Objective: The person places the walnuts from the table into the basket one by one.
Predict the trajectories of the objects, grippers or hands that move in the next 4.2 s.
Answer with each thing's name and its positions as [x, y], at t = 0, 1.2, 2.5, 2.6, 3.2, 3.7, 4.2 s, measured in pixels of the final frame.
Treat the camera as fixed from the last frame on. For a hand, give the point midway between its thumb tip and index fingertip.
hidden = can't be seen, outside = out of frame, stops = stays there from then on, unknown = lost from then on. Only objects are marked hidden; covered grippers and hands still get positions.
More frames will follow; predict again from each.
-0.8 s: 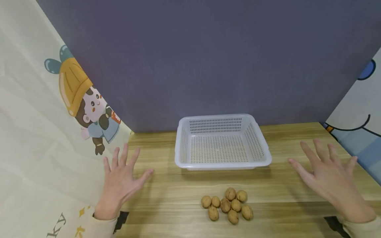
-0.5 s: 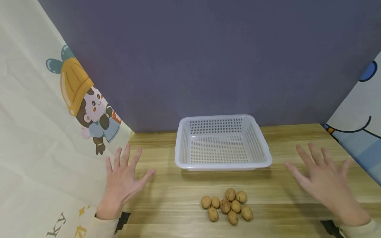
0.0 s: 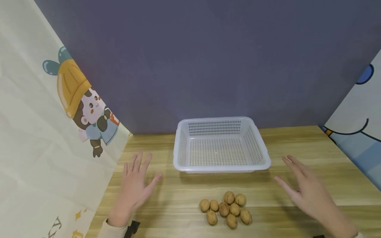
light brown walnut: [240, 200] [240, 200] [239, 187] [237, 179] [231, 148] [225, 130] [224, 122]
left hand: [156, 165] [185, 168] stops
right hand: [283, 168] [243, 201] [241, 188] [240, 181] [234, 148] [228, 128] [225, 120]

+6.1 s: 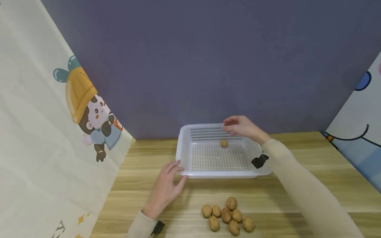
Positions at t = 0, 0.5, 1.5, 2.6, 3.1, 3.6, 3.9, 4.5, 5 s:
light brown walnut: [232, 204] [232, 204] [232, 204] [232, 200] [230, 195] [229, 170] [226, 162] [215, 141] [212, 131]
right hand: [225, 126] [231, 147] [233, 197] [234, 203] [232, 198] [233, 171] [231, 161] [219, 142] [214, 131]

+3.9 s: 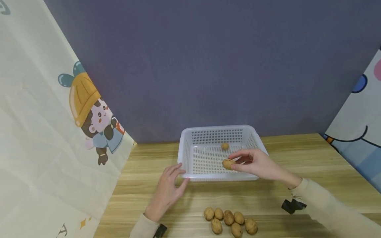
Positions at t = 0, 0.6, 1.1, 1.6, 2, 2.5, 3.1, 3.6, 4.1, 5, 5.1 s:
light brown walnut: [229, 164] [217, 144] [214, 134] [212, 139] [209, 147] stops
right hand: [233, 163] [221, 144] [215, 134] [214, 138] [211, 146] [211, 148] [212, 138] [216, 146] [219, 174] [235, 212] [236, 214]

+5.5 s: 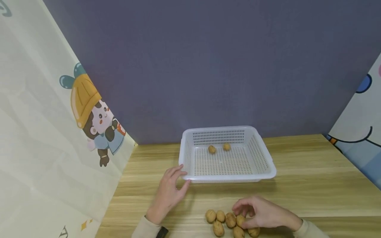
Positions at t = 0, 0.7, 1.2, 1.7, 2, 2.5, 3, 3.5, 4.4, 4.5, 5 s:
light brown walnut: [240, 220] [239, 210] [236, 193] [235, 169] [231, 156] [220, 134] [218, 130] [220, 138] [220, 145] stops
right hand: [240, 221] [241, 211] [238, 194] [237, 167] [233, 154] [222, 132] [220, 128] [221, 136] [220, 144] [220, 144] [221, 133]

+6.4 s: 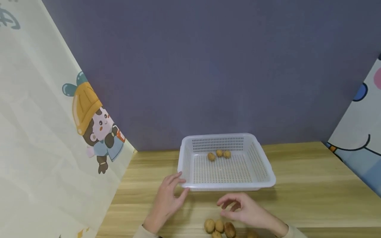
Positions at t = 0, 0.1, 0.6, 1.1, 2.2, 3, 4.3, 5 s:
darker brown walnut: [230, 230] [230, 230] [230, 230] [230, 230] [229, 229] [231, 229] [226, 174] [215, 143]
right hand: [221, 211] [223, 212] [226, 217] [226, 222] [232, 230] [234, 230] [230, 173] [217, 142]

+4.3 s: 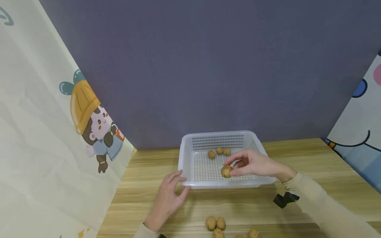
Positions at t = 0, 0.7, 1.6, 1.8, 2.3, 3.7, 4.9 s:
darker brown walnut: [227, 172] [216, 140] [218, 153] [218, 155] [219, 159] stops
right hand: [231, 171] [218, 140] [219, 152] [220, 154] [221, 159] [226, 181] [249, 230]

